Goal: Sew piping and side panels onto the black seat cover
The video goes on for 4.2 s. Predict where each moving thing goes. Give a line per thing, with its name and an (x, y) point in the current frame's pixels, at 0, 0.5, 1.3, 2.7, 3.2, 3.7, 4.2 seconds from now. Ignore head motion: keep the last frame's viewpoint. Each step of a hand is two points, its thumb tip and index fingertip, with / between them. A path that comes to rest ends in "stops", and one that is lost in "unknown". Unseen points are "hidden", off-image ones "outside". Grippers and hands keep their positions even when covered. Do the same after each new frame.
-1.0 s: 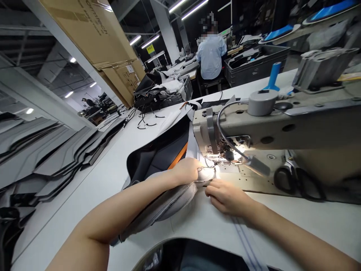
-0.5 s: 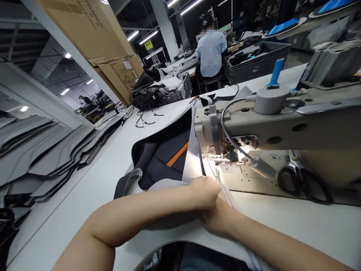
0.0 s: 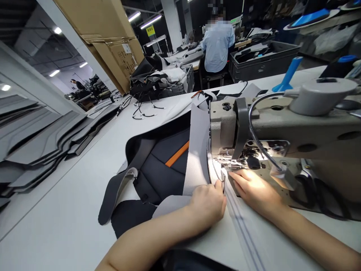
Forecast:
black seat cover with grey panels and orange stripe: (164, 166) (165, 164) (166, 164) (162, 183) (163, 175) (163, 171) (164, 168)
white striped piping tape: (241, 222) (239, 221) (244, 232) (256, 263) (242, 234) (237, 227) (238, 225)
left hand: (224, 200)/(219, 185) (225, 190)/(222, 182) (188, 223)/(201, 187) (231, 247)/(230, 215) (224, 229)/(223, 193) (221, 215)/(221, 184) (222, 221)/(223, 187)
right hand: (238, 180)/(230, 176) (234, 184)/(224, 176) (227, 198)/(219, 179) (242, 209)/(225, 200) (231, 184)/(225, 177) (232, 185)/(227, 179) (232, 183)/(227, 175)

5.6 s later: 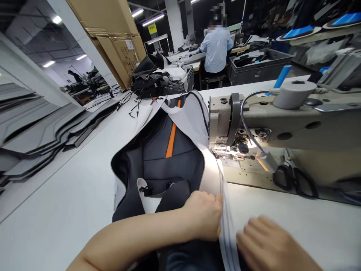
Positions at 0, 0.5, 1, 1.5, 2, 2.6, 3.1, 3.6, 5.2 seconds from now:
black seat cover with grey panels and orange stripe: (165, 162) (165, 157) (165, 150) (166, 146) (167, 142) (167, 142) (167, 143) (154, 155) (154, 155)
white striped piping tape: (227, 226) (225, 215) (229, 212) (229, 213) (241, 213) (251, 201) (255, 200) (244, 229) (261, 235)
black-handled scissors: (293, 175) (293, 175) (293, 175) (293, 175) (293, 175) (293, 175) (293, 187) (280, 207) (274, 194)
left hand: (219, 226)/(220, 199) (215, 214)/(213, 183) (208, 198)/(214, 175) (214, 186)/(215, 172) (212, 170)/(214, 164) (209, 168)/(210, 166) (210, 169)/(210, 166) (193, 194)/(196, 185) (159, 153)/(154, 145)
right hand: (237, 240)/(243, 247) (221, 174)/(216, 166) (220, 173)/(222, 180) (220, 176)/(215, 169) (220, 175)/(217, 166) (254, 179)/(257, 165) (299, 195)/(296, 182) (275, 210)/(271, 191) (266, 209)/(261, 190)

